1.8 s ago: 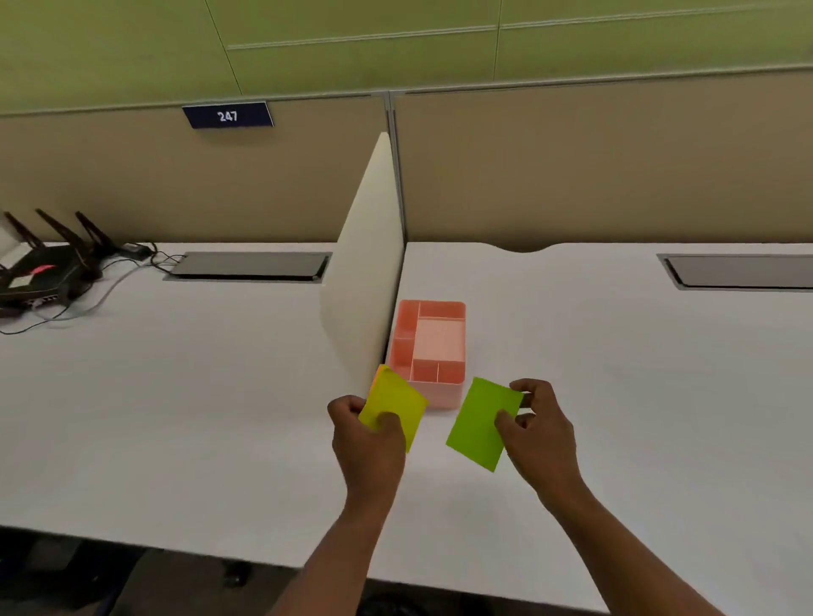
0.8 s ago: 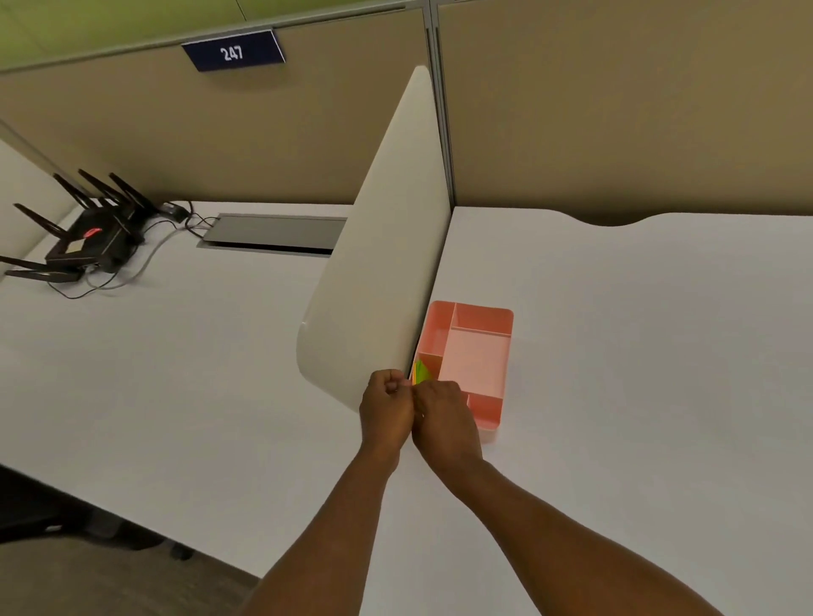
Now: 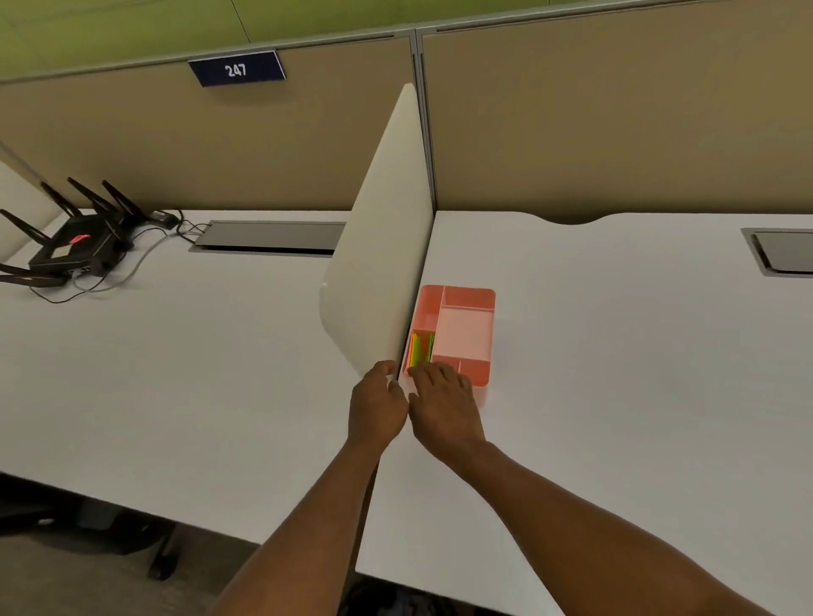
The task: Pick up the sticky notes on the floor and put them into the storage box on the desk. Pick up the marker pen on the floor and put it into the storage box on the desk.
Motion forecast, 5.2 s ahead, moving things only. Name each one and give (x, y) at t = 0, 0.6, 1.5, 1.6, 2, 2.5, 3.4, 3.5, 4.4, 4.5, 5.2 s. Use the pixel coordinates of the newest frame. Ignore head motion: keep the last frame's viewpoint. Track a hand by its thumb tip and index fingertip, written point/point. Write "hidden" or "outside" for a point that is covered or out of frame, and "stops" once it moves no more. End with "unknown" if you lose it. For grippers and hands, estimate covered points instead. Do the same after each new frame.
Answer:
left hand: (394, 380)/(394, 363) outside outside outside outside outside outside outside outside outside outside
right hand: (409, 398)/(411, 369) outside outside outside outside outside outside outside outside outside outside

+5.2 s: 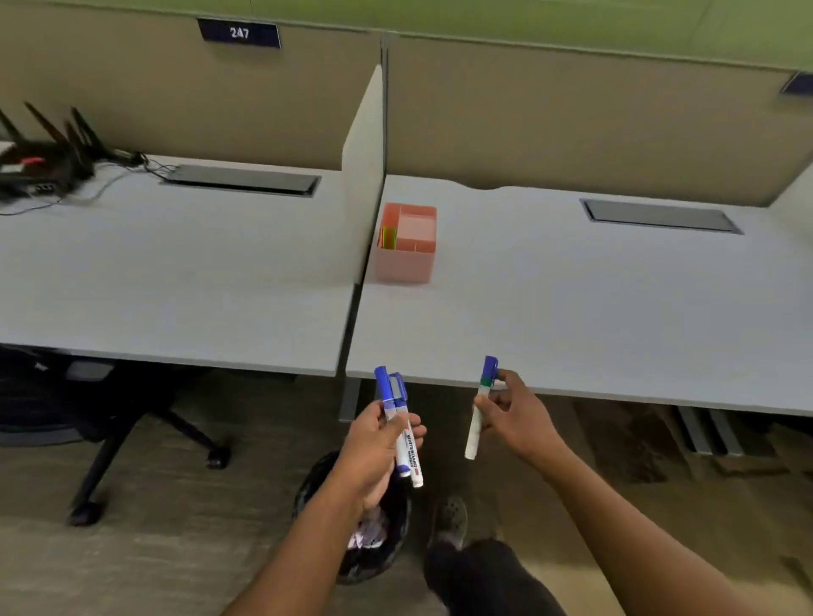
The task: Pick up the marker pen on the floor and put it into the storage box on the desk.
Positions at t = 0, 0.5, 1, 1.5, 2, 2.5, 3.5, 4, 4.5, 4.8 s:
white marker with blue cap: (391, 417) (385, 260) (384, 192) (395, 220) (401, 225) (404, 218) (401, 241) stops
white marker with blue and white cap: (408, 429) (402, 267) (397, 195) (403, 222) (407, 232) stops
white marker with blue cap and green band: (480, 408) (460, 266) (436, 203) (415, 224) (413, 236) stops
left hand: (406, 416)/(407, 406) (399, 257)/(397, 248) (397, 189)/(392, 188) (407, 223)/(395, 218) (401, 233)/(393, 225) (402, 232)/(394, 207) (395, 245)/(394, 226) (410, 258)/(397, 246) (422, 371)/(406, 343) (451, 429)/(434, 398)
right hand: (476, 397)/(486, 375) (459, 257)/(472, 232) (435, 197)/(445, 175) (415, 217)/(414, 199) (413, 228)/(410, 220) (420, 234)/(417, 216) (423, 244)/(418, 226) (426, 257)/(433, 240) (441, 378)/(460, 341) (482, 451)/(509, 412)

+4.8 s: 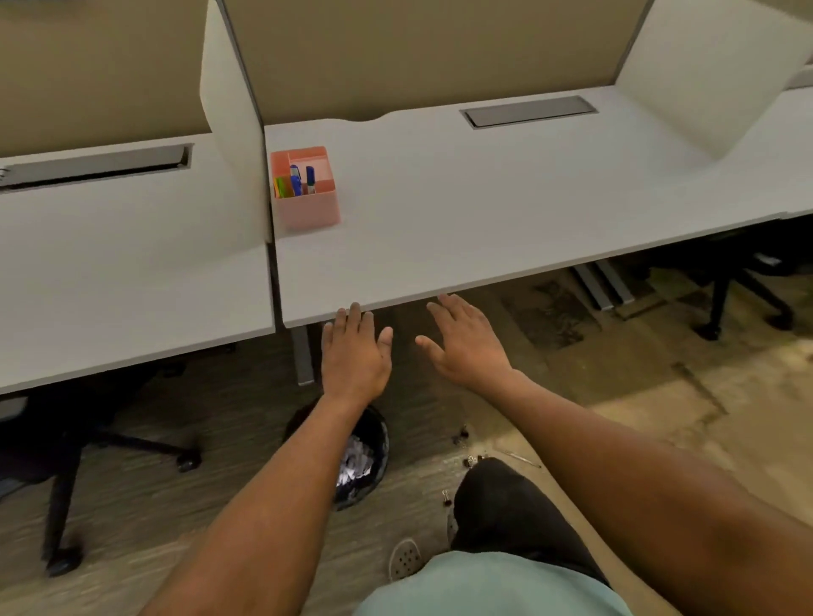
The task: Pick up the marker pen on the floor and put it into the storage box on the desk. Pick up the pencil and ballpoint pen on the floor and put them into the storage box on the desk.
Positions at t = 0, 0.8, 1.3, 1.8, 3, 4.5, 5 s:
black and silver striped pencil: hidden (525, 511) (525, 511) (527, 517) (459, 508) (450, 507) (456, 501)
black and silver striped pencil: hidden (471, 526) (471, 526) (471, 526) (471, 526) (449, 521) (453, 517)
black and silver striped pencil: (517, 457) (517, 457) (517, 457) (517, 457) (517, 457) (513, 456) (483, 474)
left hand: (386, 327)/(366, 310) (450, 438)/(440, 429) (464, 503)/(455, 497) (461, 543)/(461, 530) (457, 505)/(463, 505) (451, 501)/(455, 499) (459, 493)/(462, 494)
right hand: (416, 335)/(431, 299) (506, 442)/(510, 424) (513, 497)/(513, 487) (533, 517)/(532, 514) (487, 519)/(485, 517) (517, 460)/(518, 453) (488, 477)/(486, 479)

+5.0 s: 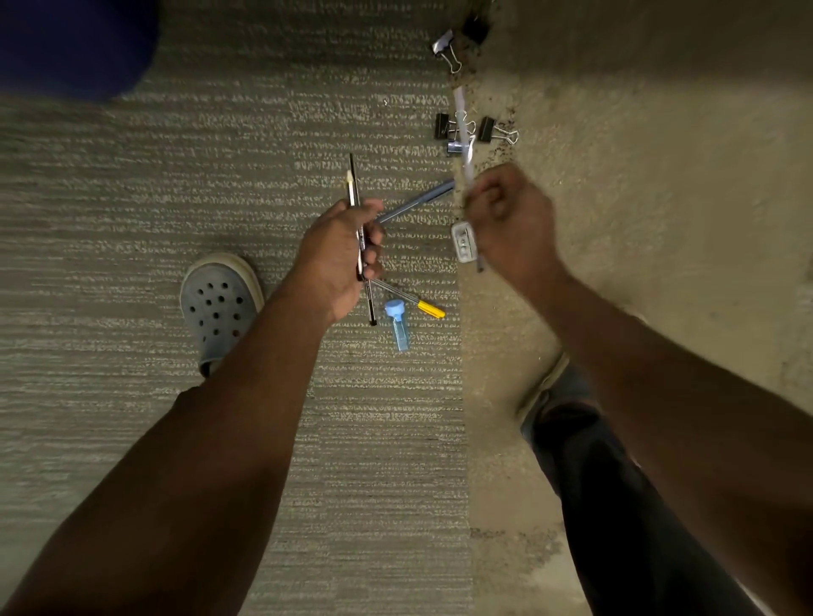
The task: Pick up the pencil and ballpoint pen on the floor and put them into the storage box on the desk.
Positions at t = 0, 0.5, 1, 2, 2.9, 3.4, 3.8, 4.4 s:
black and silver striped pencil: (354, 226) (291, 231) (284, 232) (368, 262) hidden hidden hidden hidden
black and silver striped pencil: (362, 241) (299, 243) (301, 255) (363, 299) hidden hidden hidden hidden
black and silver striped pencil: (469, 178) (313, 247) (294, 250) (360, 294) hidden hidden hidden hidden
ballpoint pen with yellow cap: (408, 296) (398, 290) (404, 295) (487, 273) hidden hidden hidden hidden
grey ballpoint pen: (413, 203) (413, 203) (413, 203) (479, 262) hidden hidden hidden hidden
left hand: (373, 207)/(383, 210) (299, 189)/(316, 217) (299, 197)/(316, 222) (437, 253)/(419, 284) unknown
right hand: (482, 192)/(473, 194) (406, 272)/(404, 288) (419, 297)/(416, 300) (471, 225)/(459, 244) unknown

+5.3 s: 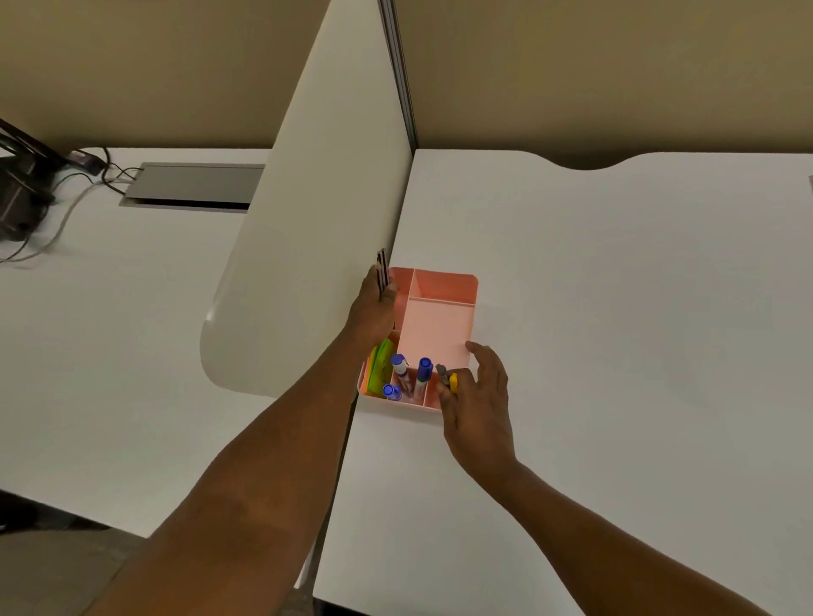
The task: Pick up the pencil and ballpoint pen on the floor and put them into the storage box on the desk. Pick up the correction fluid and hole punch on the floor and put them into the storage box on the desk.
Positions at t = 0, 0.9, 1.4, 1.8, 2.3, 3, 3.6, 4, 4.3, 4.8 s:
black and silver striped pencil: (380, 279) (405, 286) stops
black and silver striped pencil: (382, 276) (407, 281) stops
black and silver striped pencil: (385, 274) (410, 281) stops
left hand: (396, 279)/(383, 269) (368, 295)/(367, 280) (372, 419)/(369, 391) outside/(348, 579) outside outside outside outside outside outside
right hand: (440, 386)/(449, 368) (429, 391)/(471, 343) (457, 481)/(495, 426) outside outside outside outside outside outside outside

